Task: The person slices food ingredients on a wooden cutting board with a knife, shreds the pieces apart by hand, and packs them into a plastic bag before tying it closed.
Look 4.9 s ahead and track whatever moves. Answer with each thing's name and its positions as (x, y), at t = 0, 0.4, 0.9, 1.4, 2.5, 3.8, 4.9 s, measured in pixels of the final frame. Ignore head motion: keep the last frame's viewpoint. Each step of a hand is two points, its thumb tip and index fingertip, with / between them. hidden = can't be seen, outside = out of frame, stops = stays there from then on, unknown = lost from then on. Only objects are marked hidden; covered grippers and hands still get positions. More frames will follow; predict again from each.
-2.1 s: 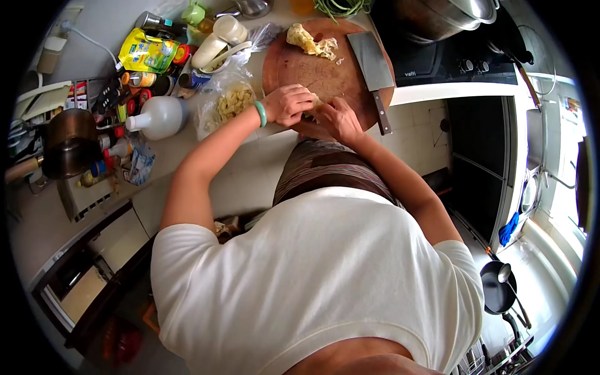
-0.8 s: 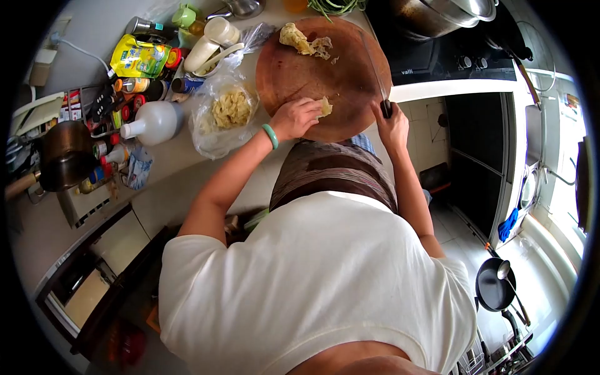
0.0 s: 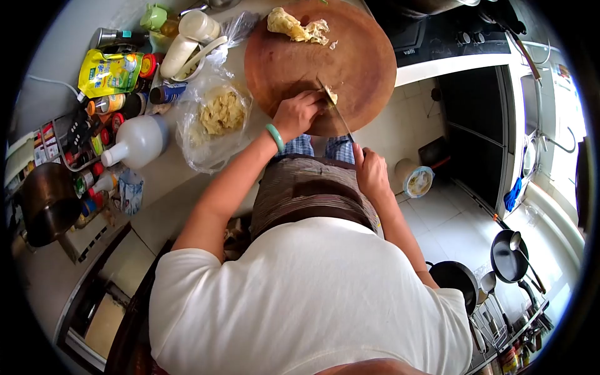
steel cleaver with dark handle: (338, 112) (339, 97) (325, 103) (323, 111) (307, 94) (291, 111) (354, 85)
rolled pale yellow tofu skin: (324, 97) (330, 95) (329, 94) (326, 98) (324, 100) (317, 101) (346, 83)
left hand: (319, 110)/(327, 103) (314, 110)/(322, 104) (318, 109)/(320, 105) (314, 109)/(317, 104) (303, 112)/(304, 108) (283, 117)/(290, 114) (359, 82)/(351, 70)
right hand: (353, 146)/(360, 160) (351, 126)/(355, 141) (343, 134)/(349, 151) (341, 142)/(348, 161) (325, 121)/(330, 137) (310, 140)/(323, 156) (374, 108)/(366, 136)

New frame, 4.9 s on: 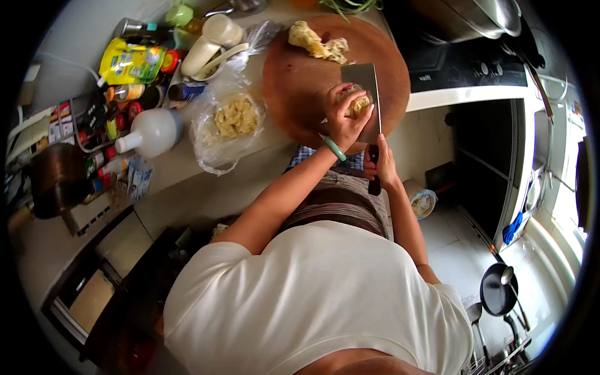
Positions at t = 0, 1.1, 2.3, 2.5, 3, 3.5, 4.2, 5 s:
steel cleaver with dark handle: (366, 108) (377, 79) (393, 83) (388, 82) (364, 89) (357, 87) (355, 88) (378, 88)
rolled pale yellow tofu skin: (357, 105) (227, 121) hidden hidden hidden hidden hidden hidden
left hand: (370, 106)/(363, 94) (205, 133)/(203, 123) (338, 110)/(335, 110) (290, 111)/(285, 109) (238, 111)/(228, 104) (220, 105)/(212, 100) (231, 104)/(219, 89) (236, 118)/(237, 115)
right hand: (382, 133)/(371, 158) (401, 99)/(397, 132) (420, 97)/(425, 123) (413, 97)/(419, 123) (389, 102)/(396, 130) (382, 103)/(389, 129) (380, 105)/(387, 130) (399, 111)/(403, 138)

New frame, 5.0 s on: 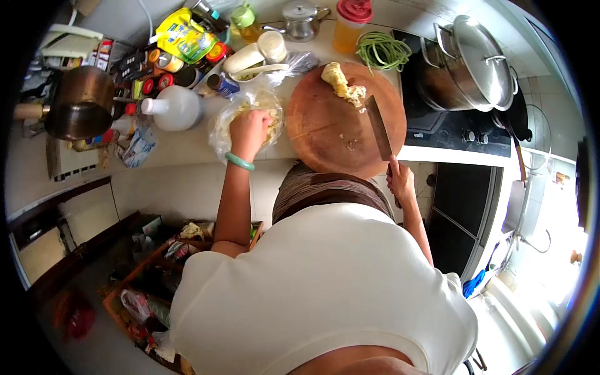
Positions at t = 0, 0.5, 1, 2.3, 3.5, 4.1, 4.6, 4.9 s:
steel cleaver with dark handle: (381, 133) (394, 129) (395, 116) stops
crumpled pale yellow tofu skin sheet: (336, 79) (335, 84) (335, 110) (346, 121) (346, 130) (354, 125) (345, 129) (345, 129)
left hand: (263, 123)/(264, 121) (331, 85)/(341, 76) (327, 106)/(330, 100) (336, 126)/(337, 115) (340, 124)/(337, 126) (347, 128)/(339, 122) (334, 121)/(337, 122) (334, 122)/(334, 118)
right hand: (393, 154)/(390, 177) (395, 157)/(397, 167) (384, 145)/(397, 139) (364, 119)/(360, 118) (348, 137)/(348, 124) (356, 127)/(358, 116) (351, 134)/(352, 118) (351, 131)/(351, 120)

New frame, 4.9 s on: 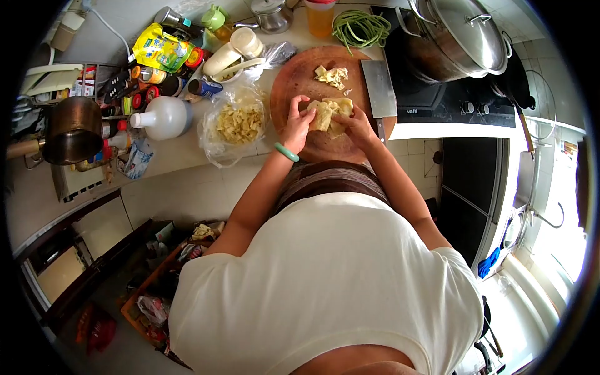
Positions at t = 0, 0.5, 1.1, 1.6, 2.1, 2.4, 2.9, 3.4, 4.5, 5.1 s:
crumpled pale yellow tofu skin sheet: (329, 113) (331, 113) (336, 113) (331, 108) (331, 106) (331, 108) (329, 110) (332, 107) (338, 120) (347, 109)
left hand: (316, 108)/(315, 105) (331, 128)/(327, 105) (325, 119)/(323, 107) (314, 109)/(315, 94) (332, 118)/(321, 104) (325, 109)/(323, 106) (321, 108)/(325, 106) (320, 106)/(323, 104) (339, 111)/(334, 107) (343, 109)/(343, 89)
right hand: (335, 115)/(334, 103) (336, 106)/(330, 102) (337, 105)/(332, 102) (346, 99)/(337, 94) (339, 109)/(337, 96) (341, 106)/(341, 99) (342, 102)/(346, 104) (343, 103)/(352, 102) (346, 116)/(349, 110) (354, 115)/(344, 96)

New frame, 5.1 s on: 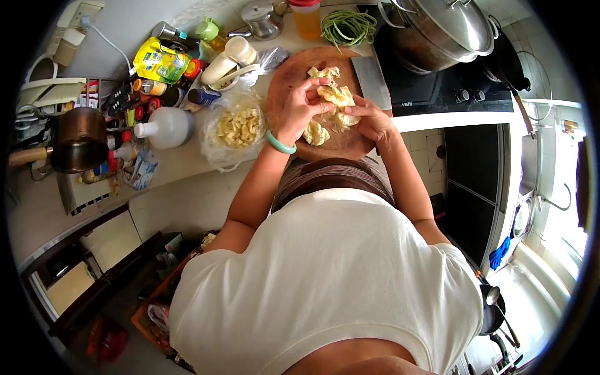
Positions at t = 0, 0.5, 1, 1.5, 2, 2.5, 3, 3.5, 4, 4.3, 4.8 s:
left hand: (333, 104)/(333, 84) (330, 102)/(325, 92) (321, 87)/(330, 78) (314, 89)/(326, 87) (324, 100)/(331, 93) (331, 110)/(341, 83) (328, 103)/(335, 94) (327, 102)/(330, 93) (322, 93)/(326, 84) (322, 90)/(324, 84) (321, 101)/(328, 103)
right hand: (345, 108)/(335, 92) (342, 94)/(342, 89) (339, 93)/(332, 91) (355, 80)/(349, 80) (356, 82)/(352, 83) (335, 105)/(335, 89) (339, 99)/(335, 96) (337, 101)/(334, 94) (341, 93)/(338, 88) (338, 95)/(337, 93) (344, 98)/(339, 100)

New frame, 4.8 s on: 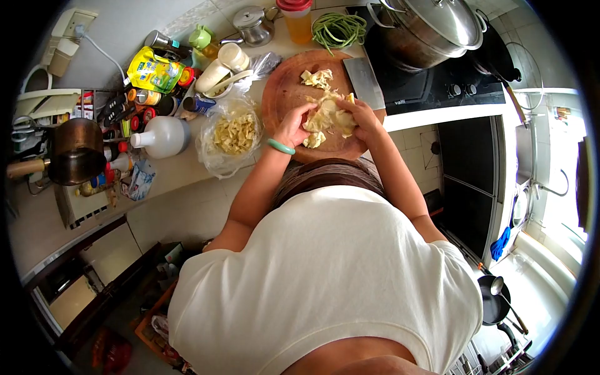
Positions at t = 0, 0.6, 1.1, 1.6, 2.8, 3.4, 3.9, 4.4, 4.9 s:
crumpled pale yellow tofu skin sheet: (328, 113) (330, 112) (326, 111) (328, 113) (332, 114) (331, 116) (320, 112) stops
left hand: (315, 104)/(323, 105) (326, 114)/(320, 100) (316, 109)/(319, 105) (319, 115)/(321, 112) (329, 124)/(319, 111) (315, 133)/(322, 123) (298, 117)/(301, 104) (336, 137)/(332, 125) (331, 135)/(334, 130)
right hand: (338, 99)/(334, 101) (343, 113)/(350, 106) (337, 119)/(343, 103) (327, 124)/(331, 134) (332, 125)/(341, 125) (331, 127)/(335, 127) (345, 121)/(355, 126) (338, 115)/(343, 115) (344, 115)/(344, 110)

